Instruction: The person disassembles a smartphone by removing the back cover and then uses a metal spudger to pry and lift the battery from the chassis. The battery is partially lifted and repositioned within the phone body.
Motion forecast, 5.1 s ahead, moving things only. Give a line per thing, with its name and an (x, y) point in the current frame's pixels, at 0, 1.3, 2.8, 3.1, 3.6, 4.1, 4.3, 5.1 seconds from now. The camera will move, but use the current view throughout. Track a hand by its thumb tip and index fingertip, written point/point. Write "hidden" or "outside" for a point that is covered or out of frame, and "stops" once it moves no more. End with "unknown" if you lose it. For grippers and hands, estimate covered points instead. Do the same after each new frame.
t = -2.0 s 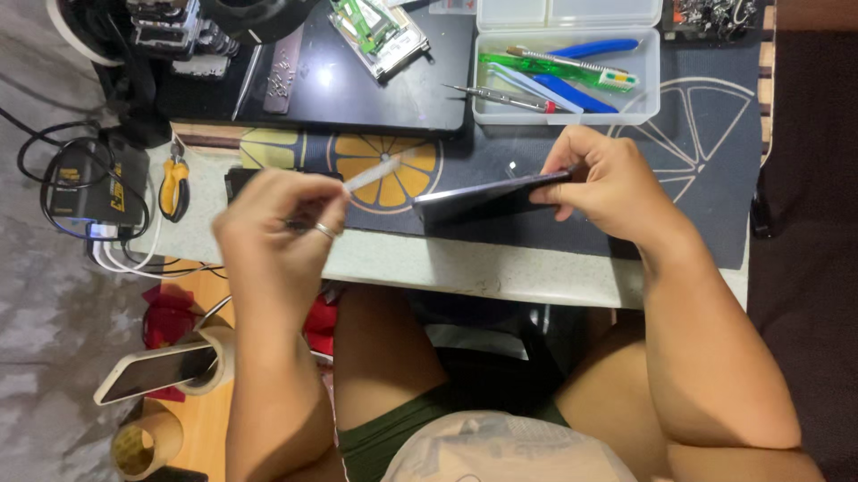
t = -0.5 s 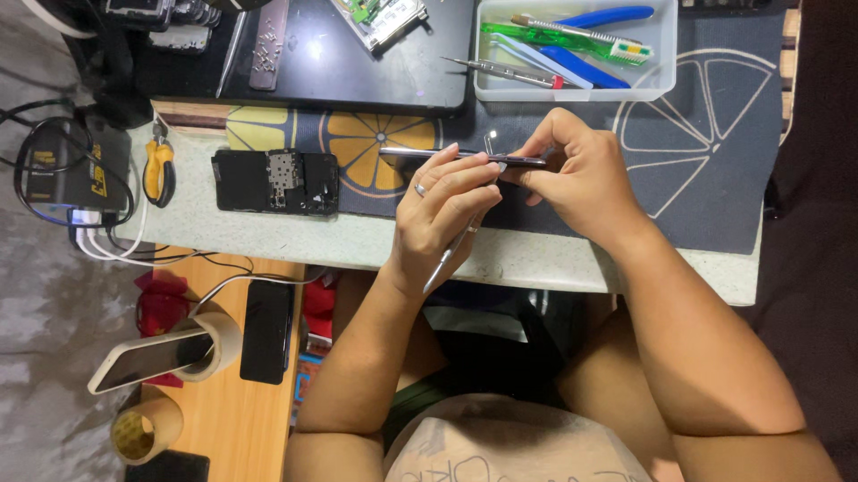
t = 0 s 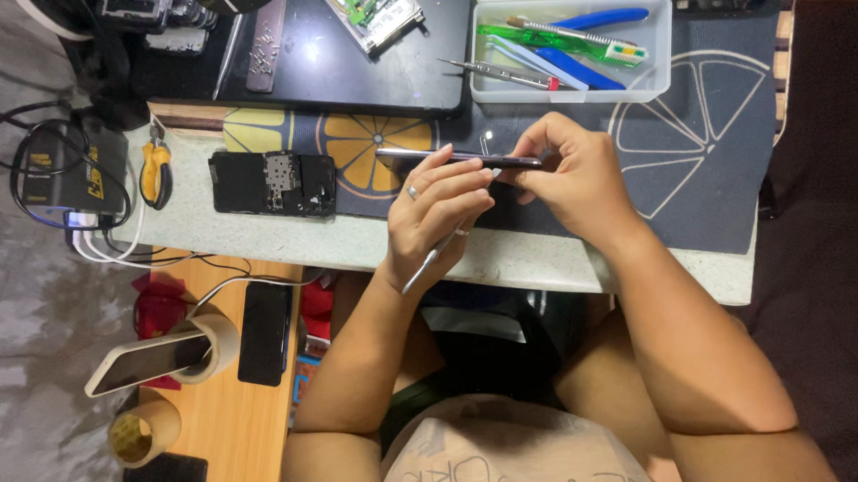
metal spudger: (437, 250) (449, 243) (473, 261) (471, 243) (469, 194) (451, 247) (452, 201) (445, 147)
left hand: (493, 200)/(484, 196) (501, 191)/(485, 192) (511, 193)/(493, 196) (512, 189)/(498, 189) (515, 173)/(482, 177) (511, 188)/(490, 192) (507, 177)/(485, 172) (503, 160)/(474, 152)

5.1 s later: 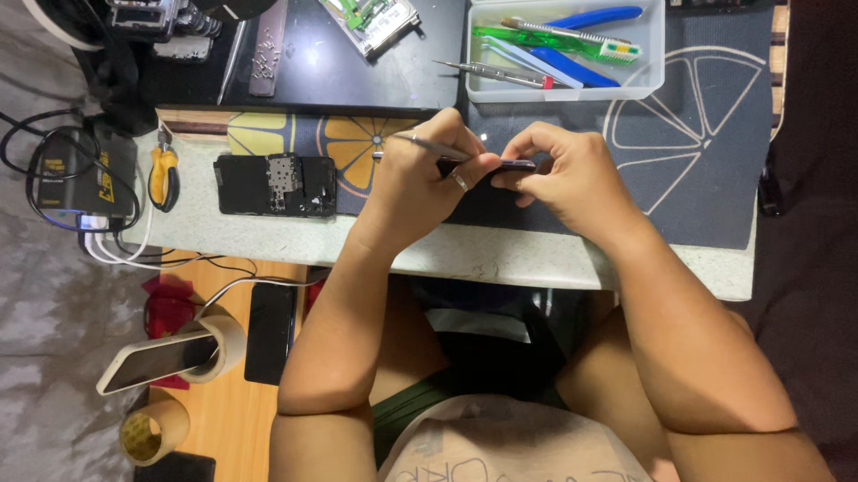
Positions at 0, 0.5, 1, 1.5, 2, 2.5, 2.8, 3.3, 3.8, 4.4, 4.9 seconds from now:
smartphone with exposed battery: (457, 163) (458, 160) (455, 163) (457, 164) (456, 164) (457, 164) (458, 164) (460, 165) (465, 171) (552, 127) (582, 139)
metal spudger: (440, 149) (429, 224) (441, 223) (438, 218) (434, 219) (442, 181) (440, 139) (454, 144) (346, 215) (471, 271) (433, 184)
left hand: (497, 160)/(468, 153) (492, 200)/(464, 195) (503, 196)/(479, 192) (500, 190)/(477, 191) (499, 193)/(473, 197) (504, 176)/(475, 174) (507, 157)/(475, 155) (506, 160)/(473, 159) (379, 159)/(379, 142) (497, 194)/(494, 170) (444, 180)/(412, 188)
right hand: (501, 181)/(508, 165) (518, 177)/(507, 163) (508, 176)/(507, 165) (507, 179)/(506, 168) (505, 178)/(506, 170) (512, 174)/(507, 168) (516, 176)/(507, 166) (508, 175)/(506, 168) (520, 175)/(509, 164) (572, 128)/(618, 78) (621, 78)/(565, 95)

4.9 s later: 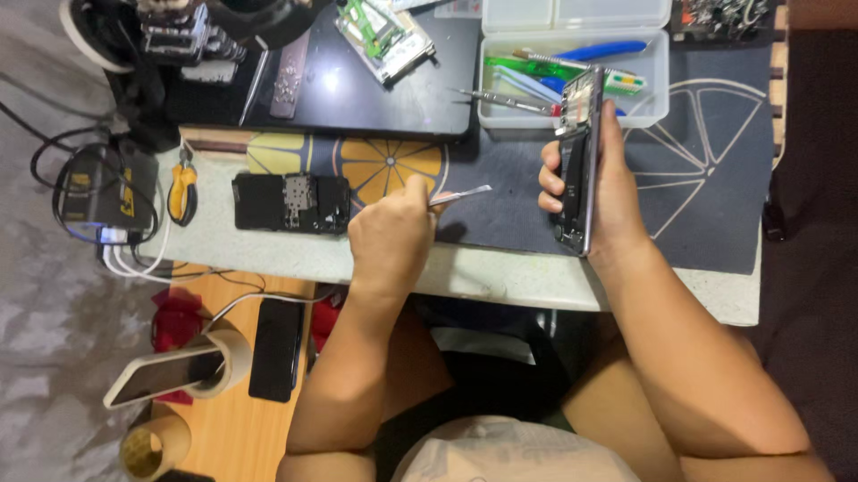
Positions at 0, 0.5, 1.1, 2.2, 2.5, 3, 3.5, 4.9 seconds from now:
smartphone with exposed battery: (581, 161) (568, 167) (528, 184) (498, 187) stops
left hand: (450, 196)/(420, 203) (441, 198)/(420, 185) (492, 170)/(493, 154) (474, 175)/(475, 163) (472, 178)/(471, 164) (471, 175)/(476, 168) (471, 174)/(471, 169) (472, 196)/(441, 148)
right hand: (616, 106)/(564, 120) (598, 113)/(558, 111) (530, 149)/(535, 108) (487, 179)/(524, 111) (488, 183)/(530, 122) (482, 182)/(524, 117) stops

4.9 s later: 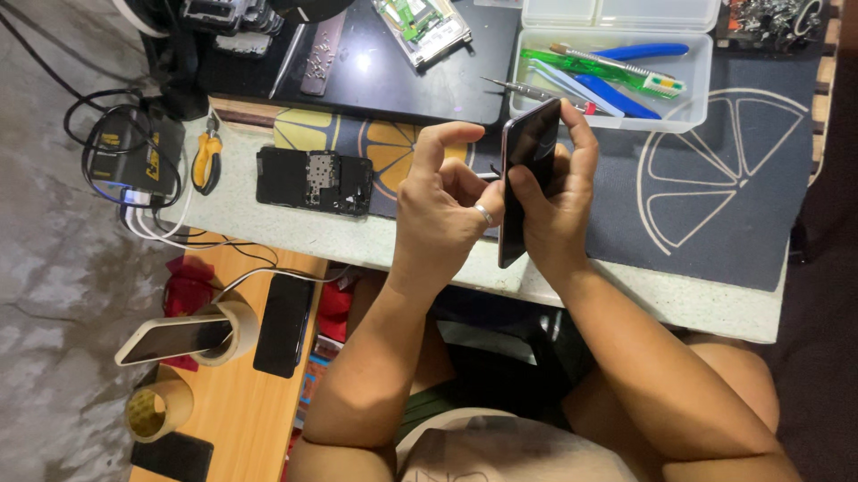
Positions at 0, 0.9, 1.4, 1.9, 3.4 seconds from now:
smartphone with exposed battery: (527, 181) (568, 182) (544, 200) stops
left hand: (505, 184)/(478, 133) (540, 232)/(530, 201) (555, 239)/(558, 218) (559, 252)/(577, 227) (515, 169)/(514, 122)
right hand: (513, 172)/(567, 111) (584, 161)/(580, 110) (599, 152)/(489, 157) (621, 156)/(499, 166) (604, 156)/(514, 153)

